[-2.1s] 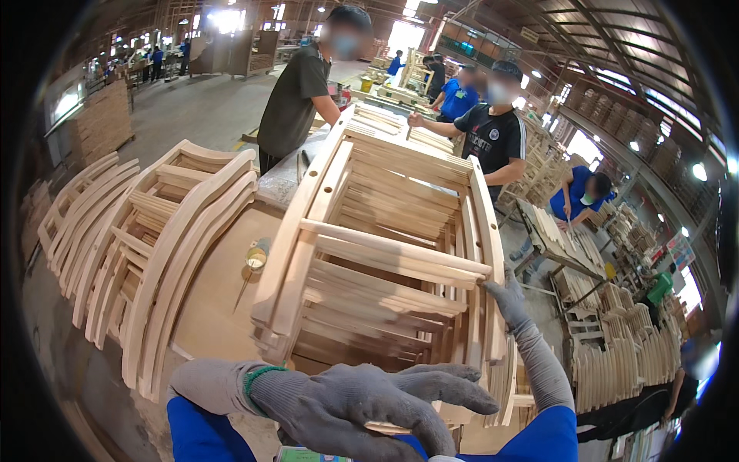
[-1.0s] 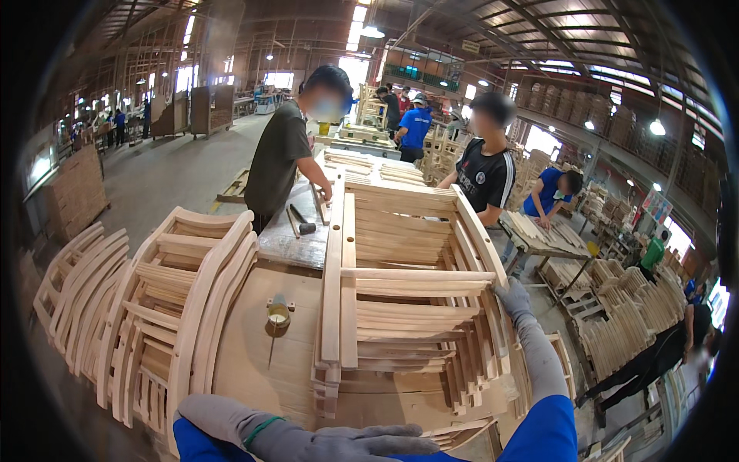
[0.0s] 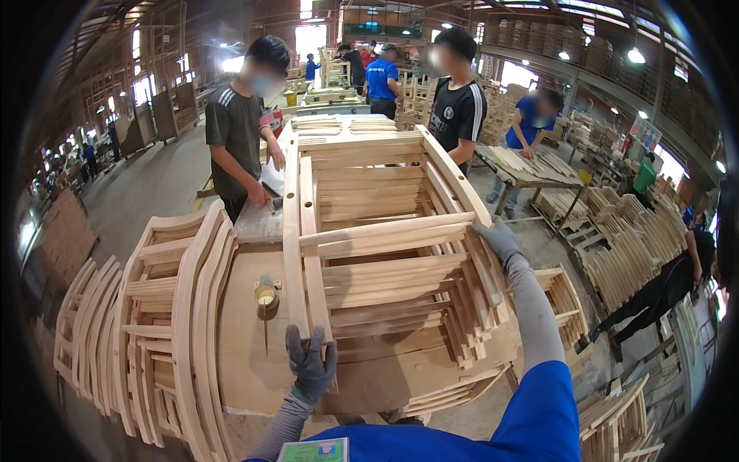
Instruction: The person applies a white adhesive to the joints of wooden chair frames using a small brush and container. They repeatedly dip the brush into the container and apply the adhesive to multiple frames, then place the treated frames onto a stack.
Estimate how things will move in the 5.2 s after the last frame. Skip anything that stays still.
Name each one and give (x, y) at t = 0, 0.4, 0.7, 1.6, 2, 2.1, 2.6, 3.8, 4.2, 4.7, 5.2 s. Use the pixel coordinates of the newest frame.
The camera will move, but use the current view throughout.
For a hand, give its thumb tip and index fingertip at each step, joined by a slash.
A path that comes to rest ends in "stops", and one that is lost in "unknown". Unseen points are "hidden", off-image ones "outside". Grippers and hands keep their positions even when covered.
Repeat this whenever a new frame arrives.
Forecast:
left hand: (331, 345)/(319, 329) (327, 346)/(319, 332) (325, 346)/(318, 332) (328, 347)/(322, 334) (327, 347)/(321, 333) (329, 346)/(323, 333) (325, 345)/(320, 332) (315, 341)/(307, 328) stops

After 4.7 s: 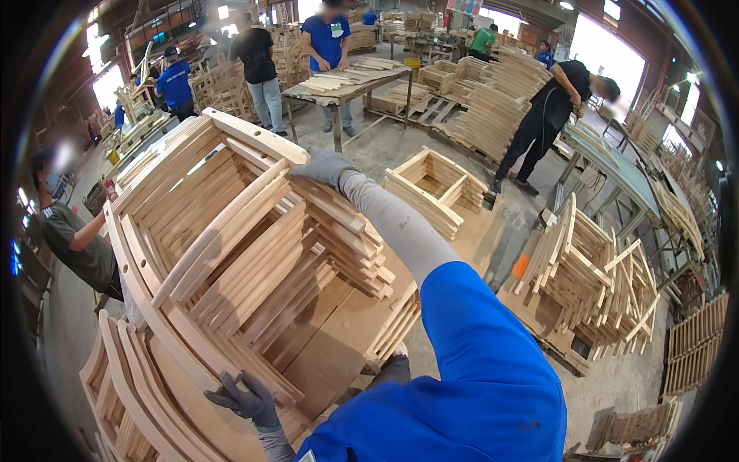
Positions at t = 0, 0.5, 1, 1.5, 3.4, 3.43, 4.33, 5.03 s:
left hand: (238, 376)/(220, 372) (238, 376)/(220, 372) (245, 376)/(229, 372) (247, 375)/(230, 370) (233, 360)/(203, 364) (234, 352)/(205, 353) (267, 260)/(236, 249) (280, 249)/(256, 255)
right hand: (286, 175)/(310, 156) (288, 175)/(309, 157) (293, 171)/(314, 150) (293, 169)/(313, 152) (482, 311)/(480, 302) (492, 313)/(490, 307) (465, 291)/(464, 290) (469, 298)/(469, 300)

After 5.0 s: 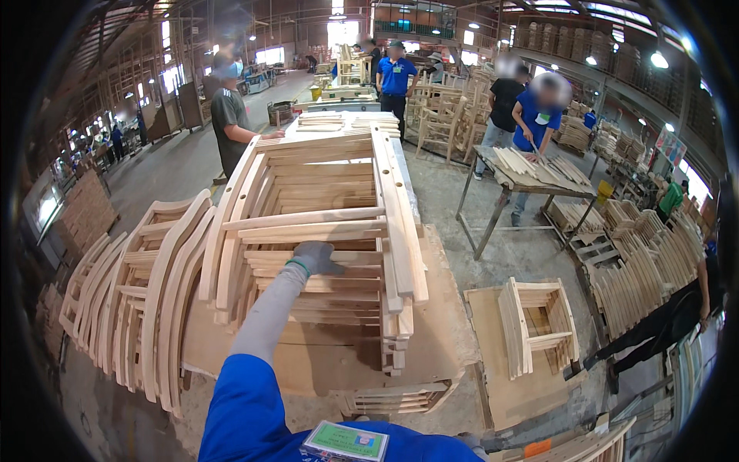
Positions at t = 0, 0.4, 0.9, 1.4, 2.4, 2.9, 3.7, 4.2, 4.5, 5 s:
left hand: (342, 271)/(325, 259) (354, 267)/(326, 257) (352, 266)/(325, 254) (352, 267)/(327, 251) (368, 285)/(369, 273) outside unknown
right hand: (455, 435)/(454, 436) (448, 440)/(446, 440) (445, 444)/(445, 442) (450, 428)/(451, 427) (447, 442)/(450, 442) outside/(431, 458) outside outside (321, 455)/(327, 449) (197, 352)/(210, 337)

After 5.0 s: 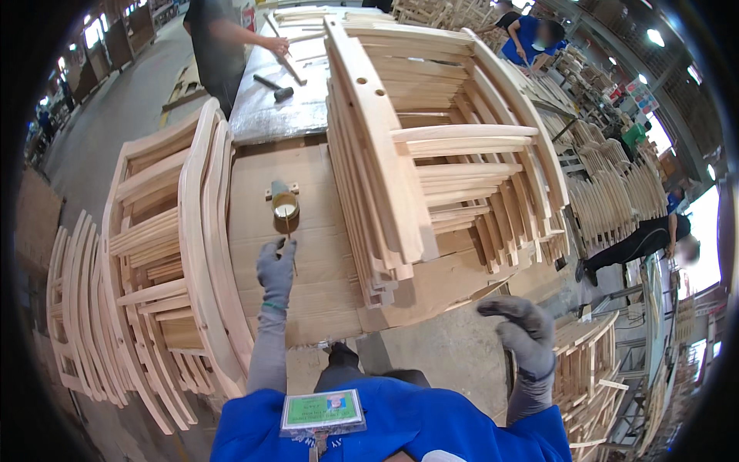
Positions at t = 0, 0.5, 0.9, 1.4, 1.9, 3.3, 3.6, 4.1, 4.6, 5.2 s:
small glue cup with handle: (285, 207) (285, 207) (285, 207) (285, 207) (285, 207) (520, 209) (534, 200) (510, 199) (512, 190) (488, 157)
thin wooden glue brush: (290, 240) (295, 239) (294, 233) (334, 203) (576, 198) (594, 201) (596, 185) (612, 206) (575, 164) (501, 118)
left hand: (292, 243)/(279, 237) (309, 259)/(287, 252) (295, 251)/(293, 252) (331, 252)/(338, 264) (265, 184)/(269, 194) (482, 220)/(469, 182) (497, 199)/(500, 173) (471, 182)/(497, 171) (478, 170)/(494, 156) (445, 142)/(466, 128)
right hand: (497, 332)/(492, 304) (439, 293)/(435, 253) (405, 300)/(398, 256) (357, 233)/(327, 209) (580, 201)/(567, 183) (610, 198)/(603, 186) (609, 184)/(608, 176) (626, 208)/(626, 201) (580, 171)/(585, 159) (518, 108)/(507, 111)

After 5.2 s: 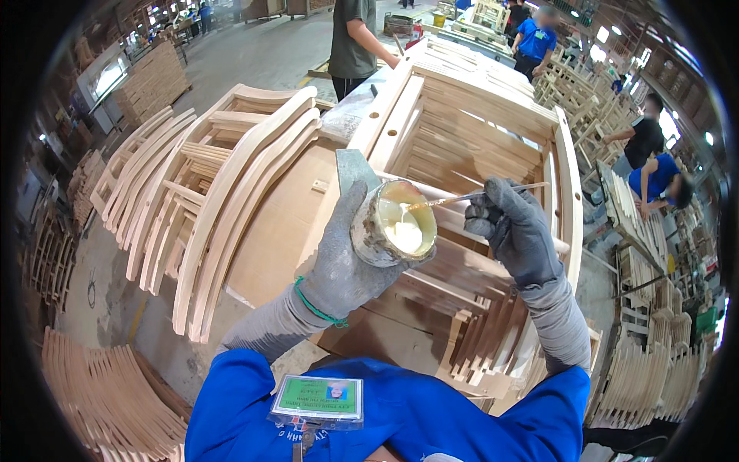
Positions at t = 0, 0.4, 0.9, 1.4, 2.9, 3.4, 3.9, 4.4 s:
small glue cup with handle: (394, 223) (342, 179) (340, 167) (301, 145) (347, 134) (328, 97) (290, 117) (290, 122)
thin wooden glue brush: (476, 195) (466, 139) (418, 145) (408, 71) (413, 111) (444, 36) (434, 38) (416, 35)
left hand: (356, 187)/(405, 186) (313, 157)/(358, 149) (311, 147)/(357, 142) (274, 138)/(310, 122) (314, 118)/(354, 109) (298, 95)/(332, 85) (258, 126)/(289, 112) (255, 133)/(288, 121)
right hand: (498, 188)/(485, 188) (442, 146)/(442, 137) (437, 130)/(423, 133) (400, 61)/(404, 68) (432, 97)/(411, 101) (446, 19)/(448, 28) (429, 22)/(435, 30) (405, 27)/(412, 30)

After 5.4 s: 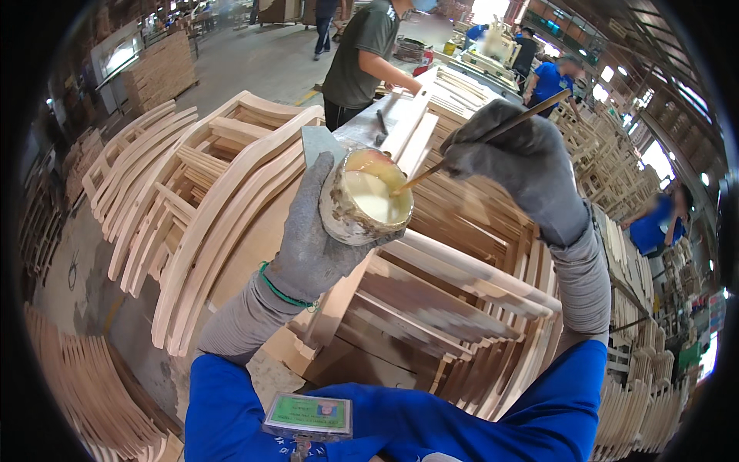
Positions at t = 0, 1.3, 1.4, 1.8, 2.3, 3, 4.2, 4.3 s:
small glue cup with handle: (366, 198) (470, 199) (470, 198) (465, 200) (464, 203) (501, 231) (507, 272) (498, 272)
thin wooden glue brush: (483, 137) (600, 172) (602, 172) (592, 154) (590, 159) (609, 227) (608, 237) (604, 231)
left hand: (319, 159)/(373, 153) (452, 164)/(485, 186) (451, 164)/(488, 186) (444, 165)/(482, 187) (442, 168)/(481, 191) (480, 189)/(510, 207) (490, 240)/(520, 249) (478, 238)/(512, 247)
right hand: (462, 158)/(462, 141) (606, 160)/(605, 168) (608, 161)/(607, 168) (588, 147)/(592, 151) (586, 151)/(589, 153) (608, 223)/(604, 215) (612, 223)/(610, 229) (604, 221)/(603, 226)

